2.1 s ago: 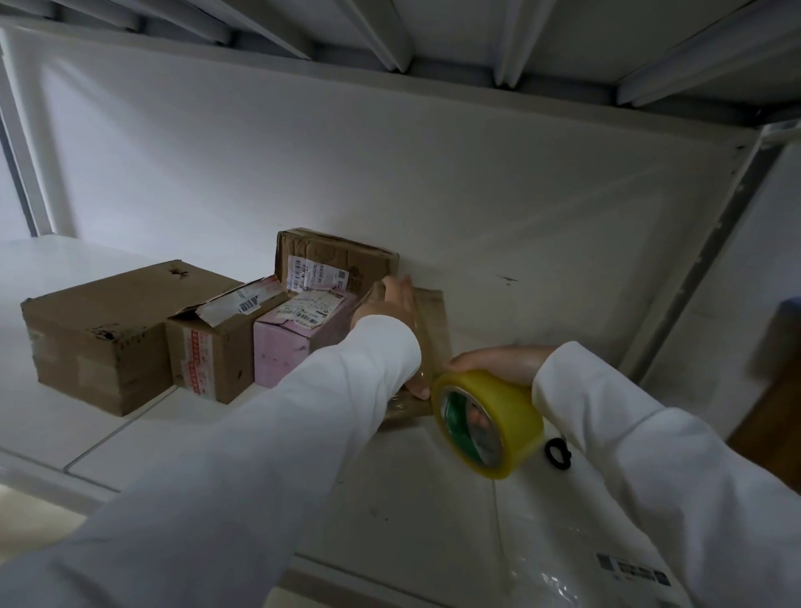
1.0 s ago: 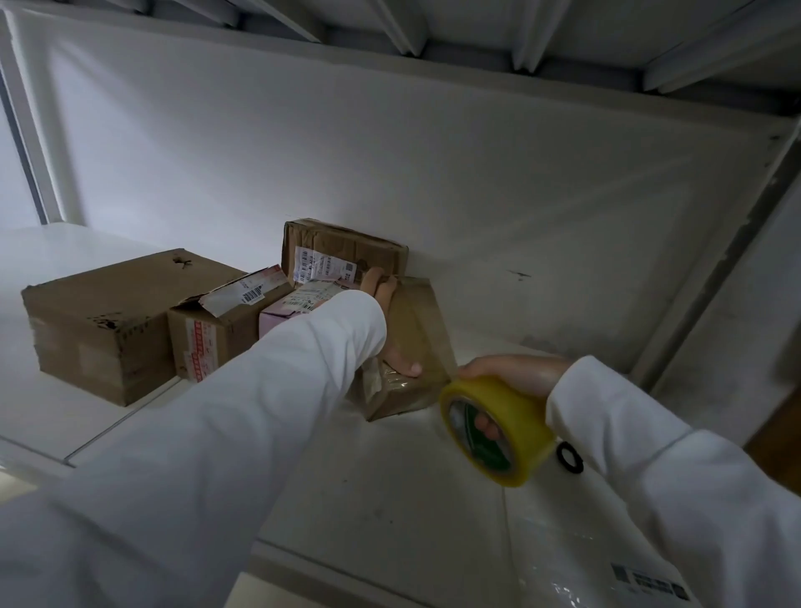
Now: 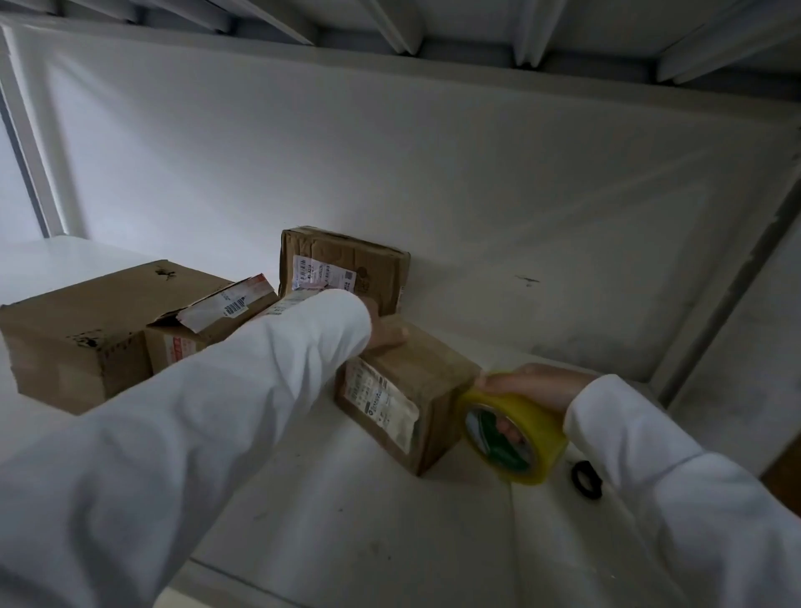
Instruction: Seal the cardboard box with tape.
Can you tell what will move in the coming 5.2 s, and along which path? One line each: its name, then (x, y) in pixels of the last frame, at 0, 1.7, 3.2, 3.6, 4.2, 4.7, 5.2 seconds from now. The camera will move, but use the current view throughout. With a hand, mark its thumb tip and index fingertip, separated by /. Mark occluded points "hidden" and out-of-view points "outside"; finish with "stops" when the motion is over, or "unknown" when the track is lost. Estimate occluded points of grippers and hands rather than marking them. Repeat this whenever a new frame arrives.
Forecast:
yellow tape roll: (511, 434) (517, 413) (517, 413) (517, 413) (517, 413) (517, 413) (521, 420)
black-handled scissors: (584, 476) (598, 463) (499, 415) (512, 420) (589, 404) (589, 458) (605, 473)
left hand: (402, 329)/(368, 311) (432, 334)/(407, 354) (432, 330)/(410, 357) (432, 328)/(410, 357) (432, 329)/(410, 356) stops
right hand: (474, 379)/(483, 409) (590, 470)/(624, 449) (473, 387)/(466, 423) (474, 386)/(485, 435) (578, 373)/(548, 406) (594, 434)/(598, 441) (517, 391)/(507, 375)

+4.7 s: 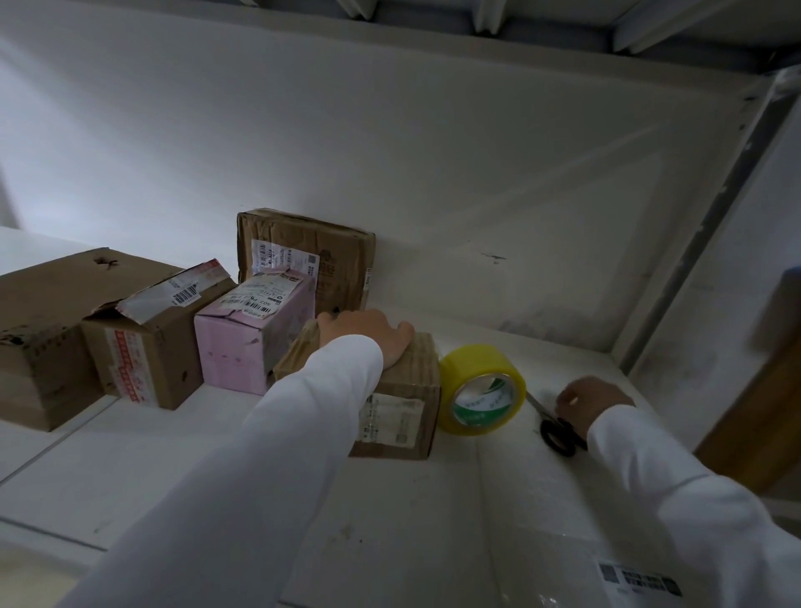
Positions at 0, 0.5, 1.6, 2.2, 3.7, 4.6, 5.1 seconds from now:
small brown cardboard box: (377, 391) (376, 391) (377, 392) (379, 393) (352, 393) (351, 360) (395, 367)
yellow tape roll: (482, 390) (487, 394) (556, 407) stops
black-handled scissors: (553, 426) (565, 443) stops
left hand: (406, 313)/(382, 336) (404, 312)/(380, 339) (405, 314)/(382, 338) (403, 314)/(381, 342) (312, 326)/(313, 331) (368, 283)/(371, 271) (423, 291)/(417, 294)
right hand: (559, 404)/(563, 410) (484, 366)/(474, 352) (434, 325)/(437, 370) (430, 377)/(430, 389) (287, 328)/(320, 339) (388, 323)/(380, 331) (392, 386)/(398, 375)

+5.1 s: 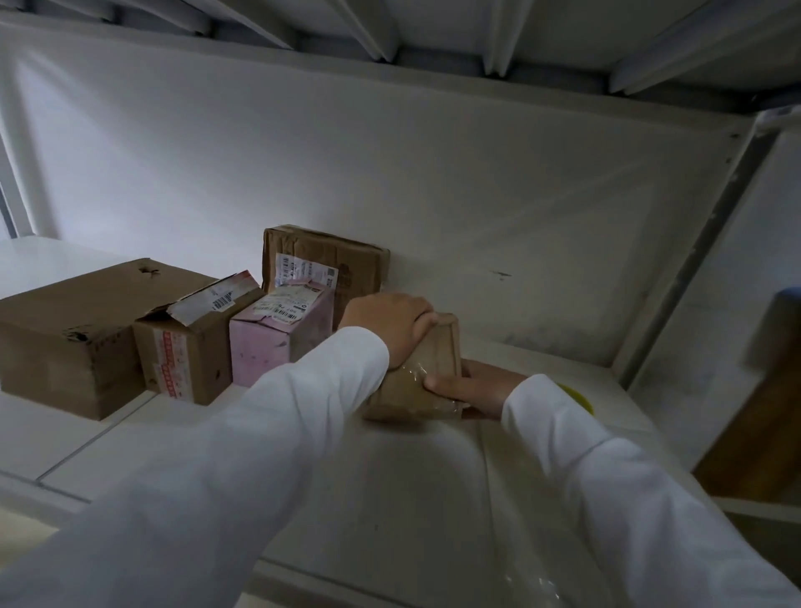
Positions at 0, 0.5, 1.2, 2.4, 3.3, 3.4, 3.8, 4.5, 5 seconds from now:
small brown cardboard box: (411, 370) (418, 370) (414, 372) (353, 404) (351, 389) stops
left hand: (437, 303)/(431, 305) (439, 297)/(431, 304) (429, 294)/(420, 309) (375, 394)/(350, 336) (364, 363)/(345, 348) (372, 363)/(348, 348) (364, 353)/(339, 341) (366, 348)/(341, 334) (378, 356)/(347, 341)
right hand: (408, 385)/(413, 378) (423, 362)/(424, 342) (425, 420)/(425, 381) (421, 381)/(423, 411) (411, 387)/(423, 396) (410, 402)/(423, 409) (403, 397)/(414, 401) (389, 413)/(406, 405) (370, 413)/(388, 373)

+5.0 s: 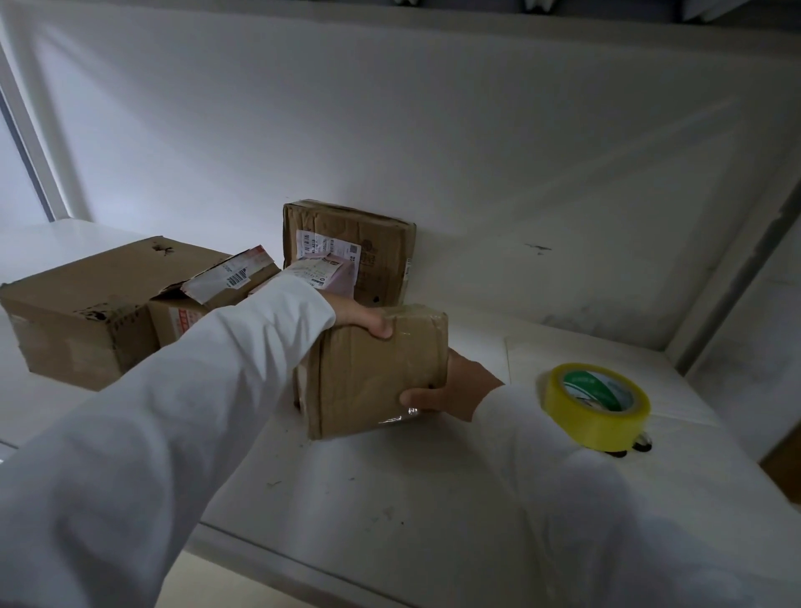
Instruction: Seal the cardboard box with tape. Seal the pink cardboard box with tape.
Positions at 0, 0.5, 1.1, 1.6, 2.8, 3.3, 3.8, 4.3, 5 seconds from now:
small brown cardboard box: (376, 371) (375, 369) (379, 365) (374, 361) (377, 369) (368, 364) (367, 368) (367, 381) (424, 315)
pink cardboard box: (322, 276) (322, 276) (322, 276) (322, 276) (322, 276) (322, 276) (322, 276) (322, 276) (301, 301)
left hand: (402, 339)/(369, 322) (388, 327)/(361, 307) (391, 326)/(374, 318) (389, 319)/(370, 306) (395, 329)/(360, 307) (396, 322)/(358, 302) (399, 331)/(363, 306) (418, 291)/(349, 271) (309, 294)/(272, 273)
right hand: (394, 400)/(414, 356) (417, 394)/(429, 399) (429, 389)/(433, 410) (426, 358)/(440, 383) (421, 386)/(432, 392) (382, 382)/(412, 341) (422, 376)/(446, 394) (382, 372)/(435, 299) (442, 331)/(447, 284)

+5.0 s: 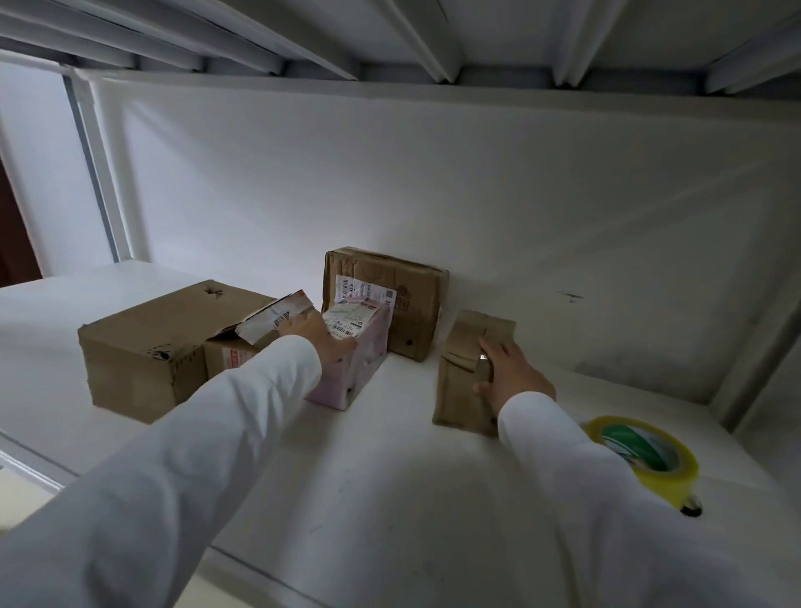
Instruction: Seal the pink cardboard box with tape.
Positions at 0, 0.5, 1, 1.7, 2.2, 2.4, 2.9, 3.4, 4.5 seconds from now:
small brown cardboard box: (473, 374) (478, 369) (488, 359) stops
yellow tape roll: (641, 461) (641, 461) (637, 464) (541, 434) (534, 460) (531, 458) (527, 464) (534, 461) (515, 452)
pink cardboard box: (350, 351) (370, 365) (410, 414) stops
left hand: (352, 340)/(317, 319) (372, 340)/(326, 343) (390, 394)/(358, 365) (515, 361)/(500, 381) (523, 411)/(512, 412) (509, 405)/(511, 405) (490, 401)/(475, 410) (510, 417)/(495, 406) (383, 358)/(381, 381)
right hand: (478, 379)/(482, 333) (480, 396)/(493, 328) (589, 477)/(606, 451) (549, 414)/(528, 400) (512, 433)/(510, 432) (511, 429)/(506, 432) (480, 453)/(478, 434) (487, 465)/(490, 450) (443, 382)/(461, 391)

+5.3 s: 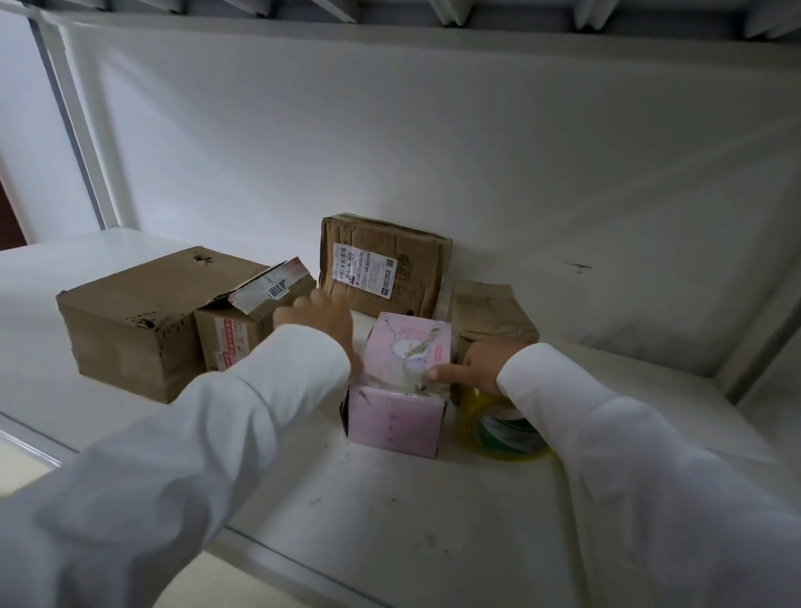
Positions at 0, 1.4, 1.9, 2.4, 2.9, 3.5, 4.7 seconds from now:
yellow tape roll: (504, 422) (493, 423) (492, 422) (484, 424) (480, 424) (500, 421) (502, 420)
left hand: (357, 351)/(328, 300) (410, 373)/(406, 334) (387, 334)/(363, 327) (381, 333)/(350, 344) (377, 334)/(353, 346) (375, 332)/(349, 342) (398, 367)/(354, 354)
right hand: (422, 370)/(454, 370) (416, 367)/(436, 350) (413, 367)/(440, 353) (391, 372)/(413, 339) (385, 377)/(411, 340) (420, 387)/(452, 390) (435, 386)/(469, 386)

